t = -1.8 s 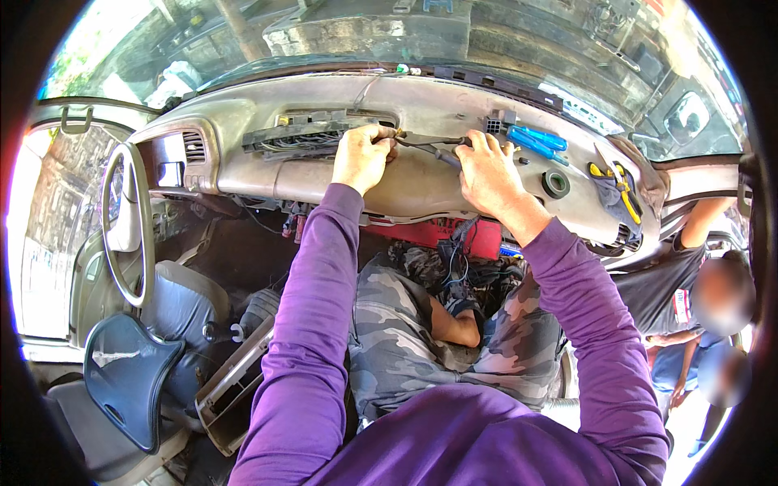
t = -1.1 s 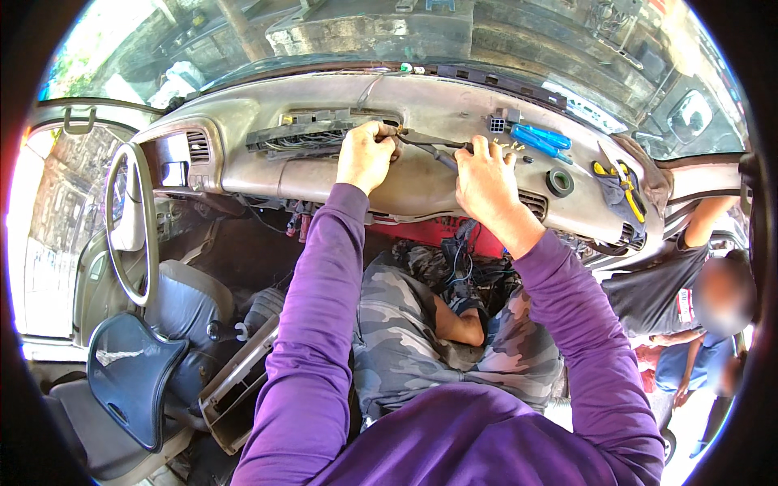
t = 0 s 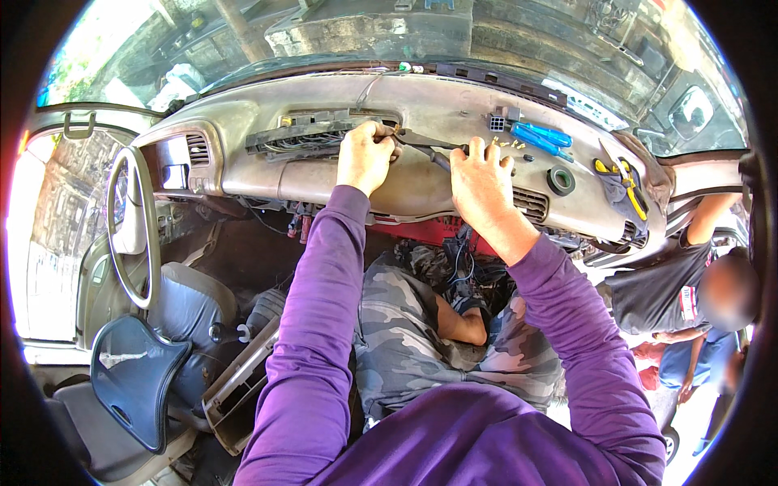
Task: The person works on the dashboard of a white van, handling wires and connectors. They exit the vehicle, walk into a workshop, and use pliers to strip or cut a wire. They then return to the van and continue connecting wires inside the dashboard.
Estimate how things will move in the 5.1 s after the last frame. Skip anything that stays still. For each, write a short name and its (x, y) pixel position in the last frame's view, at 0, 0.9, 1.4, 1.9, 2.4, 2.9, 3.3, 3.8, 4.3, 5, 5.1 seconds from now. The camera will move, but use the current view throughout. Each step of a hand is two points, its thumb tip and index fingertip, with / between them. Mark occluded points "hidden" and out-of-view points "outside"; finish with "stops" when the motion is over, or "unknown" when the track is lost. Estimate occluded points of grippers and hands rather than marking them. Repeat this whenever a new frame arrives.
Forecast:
right hand: (464, 177)/(464, 162) (449, 195)/(455, 175) (444, 192)/(451, 176) (444, 198)/(451, 178) (451, 182)/(456, 171) (448, 184)/(453, 172) (451, 183)/(455, 169) (450, 181)/(456, 172) (454, 180)/(456, 168) (462, 178)/(462, 163) (463, 179)/(463, 164)

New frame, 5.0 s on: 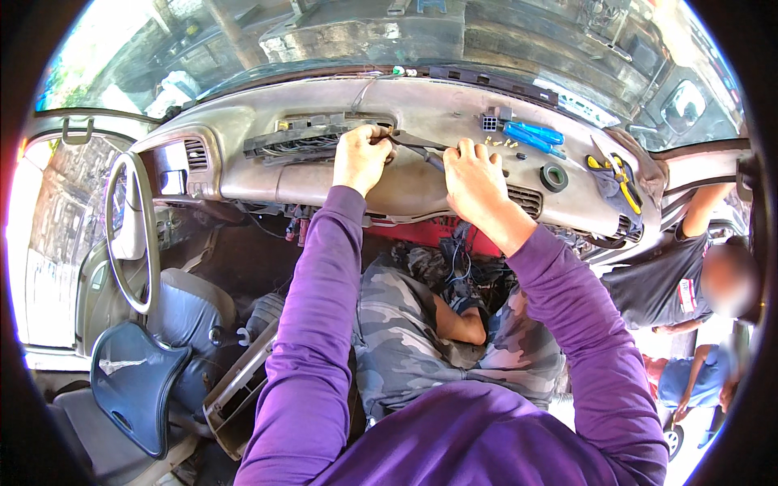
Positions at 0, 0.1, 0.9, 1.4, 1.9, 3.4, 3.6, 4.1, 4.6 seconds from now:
dark metal crimping pliers: (436, 153) (435, 153) (436, 154) (438, 151) (429, 142) (480, 152) stops
black plastic connector housing: (490, 123) (490, 123) (490, 123) (490, 123) (490, 123) (414, 144) stops
wire with brass terminal: (389, 131) (388, 132) (390, 135) (390, 135) (379, 130) (387, 150) (387, 154) (386, 155) (379, 148)
left hand: (384, 142)/(388, 137) (384, 142)/(388, 136) (383, 142)/(387, 137) (383, 143)/(386, 138) (374, 139)/(378, 139) (393, 155)/(393, 133) (396, 163)/(399, 137) (401, 162)/(398, 139) (386, 149)/(387, 144)
right hand: (455, 178)/(455, 163) (455, 179)/(455, 164) (456, 177)/(455, 163) (460, 170)/(456, 158) (452, 162)/(447, 149) (425, 157)/(425, 138) (422, 160)/(421, 140) (416, 165)/(416, 136) (415, 162)/(417, 135)

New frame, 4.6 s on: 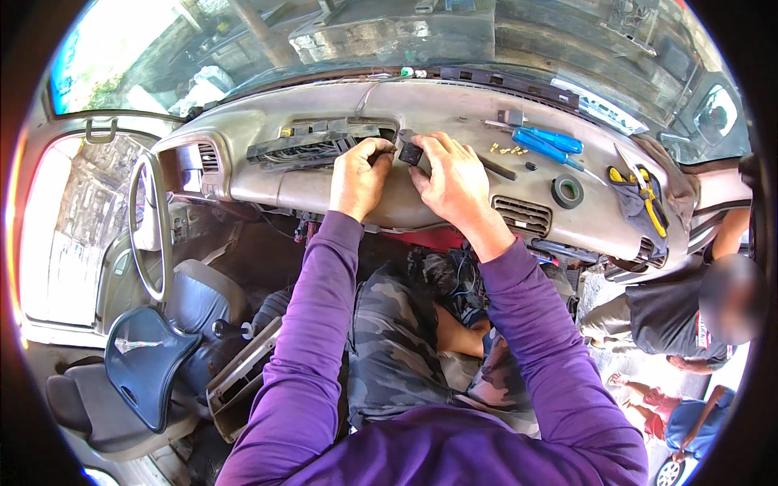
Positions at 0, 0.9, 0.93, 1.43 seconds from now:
black plastic connector housing: (411, 153) (395, 154) (395, 155) (402, 144)
left hand: (387, 155)/(389, 150) (382, 161)/(380, 139) (382, 161)/(380, 139) (385, 154)/(380, 131)
right hand: (416, 170)/(418, 141) (399, 167)/(406, 141) (397, 166)/(405, 142) (404, 159)/(416, 137)

